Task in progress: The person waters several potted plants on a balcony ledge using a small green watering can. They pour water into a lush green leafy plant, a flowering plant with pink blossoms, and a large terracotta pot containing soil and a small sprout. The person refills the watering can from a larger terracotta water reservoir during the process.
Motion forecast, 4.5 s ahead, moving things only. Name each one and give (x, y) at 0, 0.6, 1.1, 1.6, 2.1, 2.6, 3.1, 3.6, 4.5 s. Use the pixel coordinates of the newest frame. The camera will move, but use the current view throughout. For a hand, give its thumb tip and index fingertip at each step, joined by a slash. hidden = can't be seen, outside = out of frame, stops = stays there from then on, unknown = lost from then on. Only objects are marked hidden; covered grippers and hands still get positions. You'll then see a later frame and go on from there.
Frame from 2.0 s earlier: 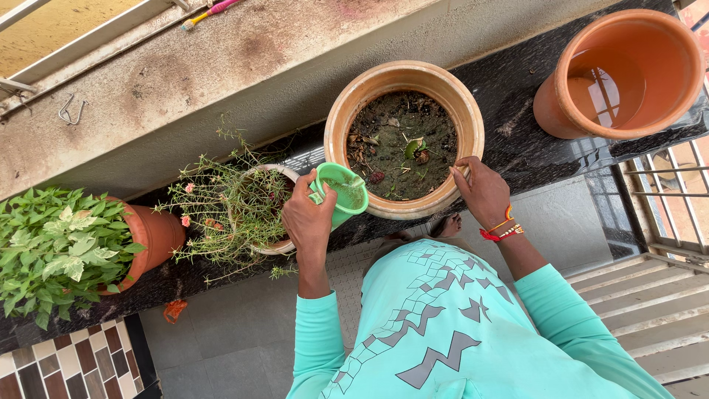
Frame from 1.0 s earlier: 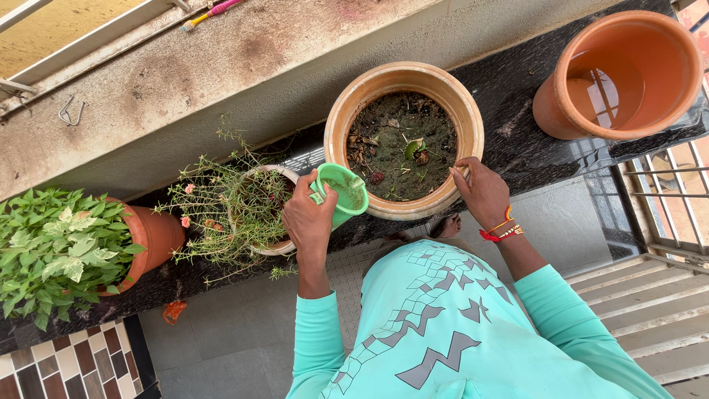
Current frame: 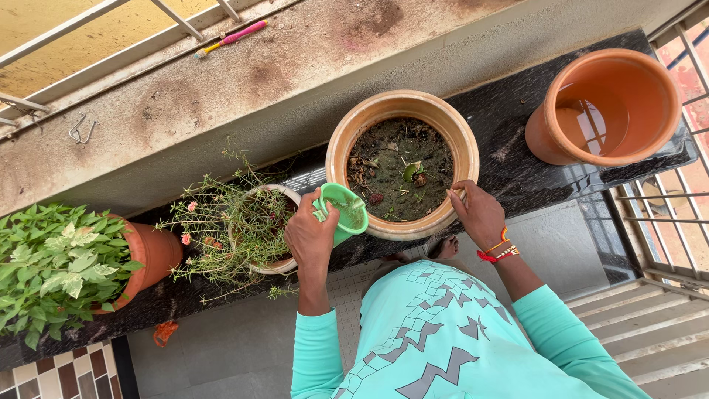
small green plastic watering mug: (341, 213) (340, 213) (341, 214) (341, 214) (333, 199) (333, 197) (333, 198) (332, 199) (327, 177)
left hand: (329, 206)/(317, 192) (327, 206)/(314, 193) (327, 207)/(315, 194) (328, 208)/(315, 195) (320, 194)/(307, 181) (321, 191)/(309, 178) (319, 191)/(307, 178) (318, 191)/(305, 179) (314, 170)/(302, 154)

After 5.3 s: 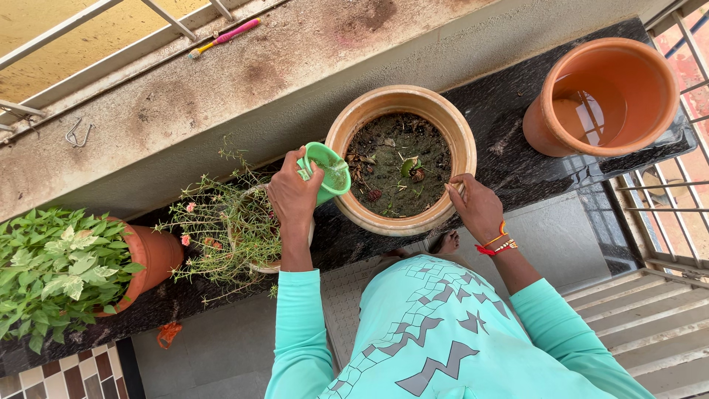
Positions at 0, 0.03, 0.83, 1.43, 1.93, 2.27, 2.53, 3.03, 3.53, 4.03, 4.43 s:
small green plastic watering mug: (326, 173) (326, 173) (325, 174) (323, 173) (324, 174) (320, 179) (320, 202) (374, 246) (455, 242) (471, 216) (487, 193)
left hand: (313, 167)/(302, 152) (313, 167)/(302, 152) (311, 167)/(300, 152) (311, 167)/(300, 153) (311, 168)/(301, 153) (305, 176)/(292, 161) (304, 204)/(285, 188) (355, 252)/(339, 231) (431, 248)/(415, 234) (446, 231)/(447, 238) (454, 218)/(454, 231)
right hand: (447, 188)/(454, 182) (447, 188)/(454, 182) (447, 188)/(454, 183) (447, 188)/(454, 183) (446, 188)/(454, 183) (446, 188)/(454, 183) (447, 189)/(454, 183) (442, 225)/(449, 237) (481, 239)/(490, 244) (515, 220)/(508, 231) (501, 223)/(501, 234)

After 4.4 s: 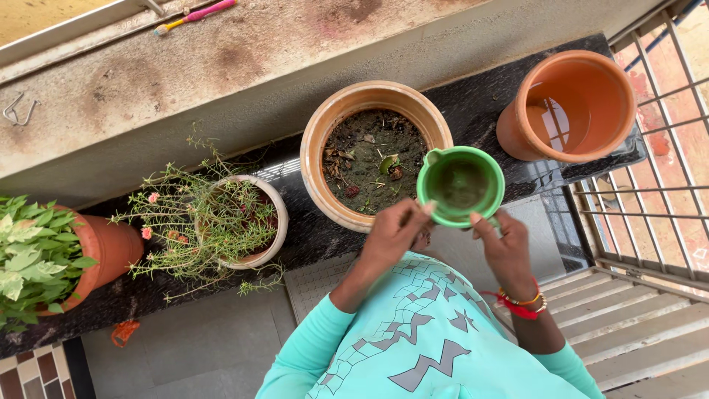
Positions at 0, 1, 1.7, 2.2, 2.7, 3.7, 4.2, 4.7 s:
small green plastic watering mug: (461, 187) (463, 120) (452, 115) (451, 111) (448, 109) (450, 109) (452, 112) (455, 118)
left hand: (429, 211)/(429, 225) (345, 202)/(300, 186) stops
right hand: (473, 217)/(473, 229) (477, 109)/(497, 128) (462, 100)/(480, 114) (460, 97)/(475, 106) (452, 97)/(467, 102) (455, 98)/(469, 104) (459, 101)/(473, 107) (461, 106)/(473, 113)

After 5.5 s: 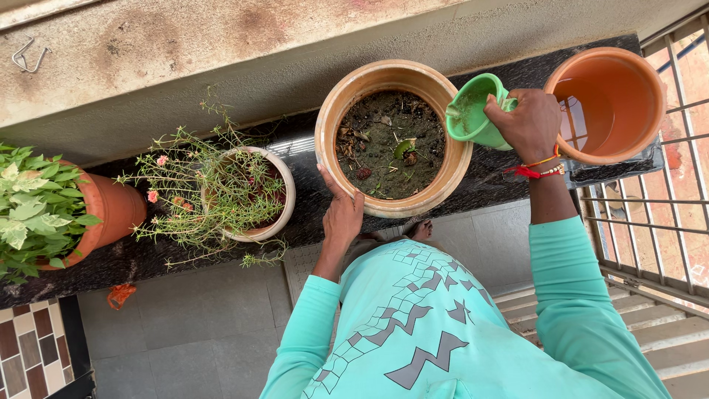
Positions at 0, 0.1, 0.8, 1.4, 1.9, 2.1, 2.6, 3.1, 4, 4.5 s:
small green plastic watering mug: (479, 112) (478, 109) (464, 86) (465, 85) (465, 87) (471, 98) (477, 146) (462, 153) stops
right hand: (488, 98)/(502, 108) (487, 95)/(502, 105) (468, 72)/(488, 82) (467, 73)/(489, 84) (473, 74)/(489, 84) (482, 84)/(497, 93) (490, 132)/(506, 144) (471, 141)/(483, 151) (475, 140)/(488, 152) (465, 142)/(480, 149)

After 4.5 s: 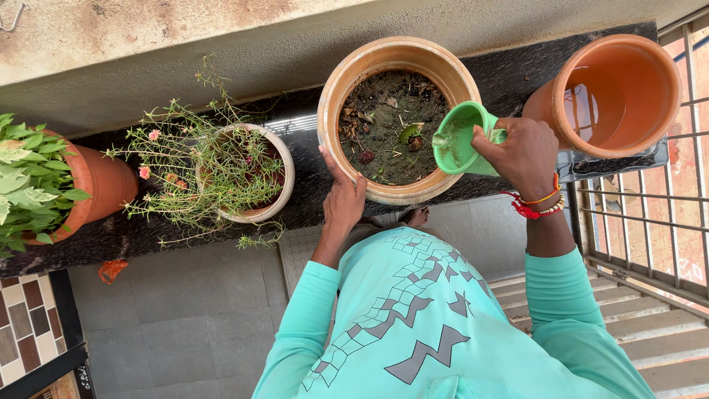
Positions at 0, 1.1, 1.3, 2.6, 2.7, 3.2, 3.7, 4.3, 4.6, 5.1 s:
small green plastic watering mug: (468, 140) (468, 140) (473, 142) (495, 139) (494, 141) (493, 143) (491, 144) (485, 144) (488, 148) (495, 153)
right hand: (474, 130)/(489, 138) (481, 129)/(491, 139) (485, 131)/(496, 143) (510, 129)/(524, 144) (509, 130)/(523, 145) (503, 132)/(515, 144) (502, 134)/(514, 147) (500, 135)/(513, 155) (507, 142)/(516, 166) (518, 150)/(525, 179)

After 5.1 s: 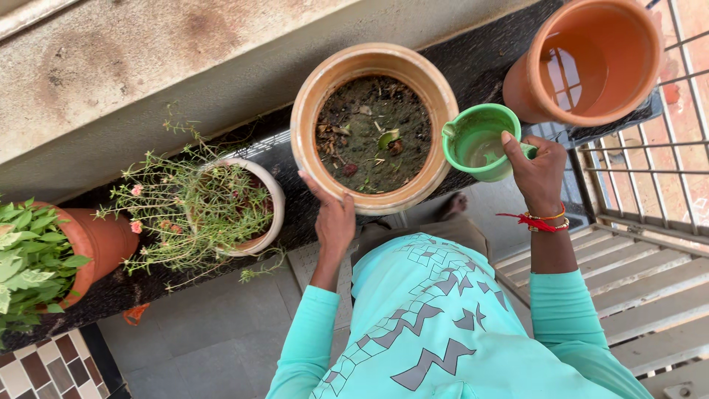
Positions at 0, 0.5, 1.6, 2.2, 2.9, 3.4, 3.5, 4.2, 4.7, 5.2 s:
small green plastic watering mug: (483, 142) (570, 104) (612, 69) (627, 51) (621, 54) (605, 66) (603, 67) (599, 71) (589, 73) (575, 76)
left hand: (346, 192)/(298, 175) (277, 194)/(235, 191) (571, 121)/(560, 82) (569, 112)/(543, 89) (585, 115)/(548, 87) (583, 116)/(543, 90) (582, 117)/(542, 91) (577, 118)/(543, 90) (568, 119)/(543, 89) (568, 117)/(541, 90)
right hand: (506, 135)/(518, 162) (593, 103)/(610, 134) (590, 91)/(612, 94) (610, 94)/(633, 90) (626, 61)/(644, 71) (588, 85)/(608, 84) (587, 87)/(607, 85) (582, 90)/(603, 88) (582, 87)/(595, 88) (574, 93)/(581, 97)

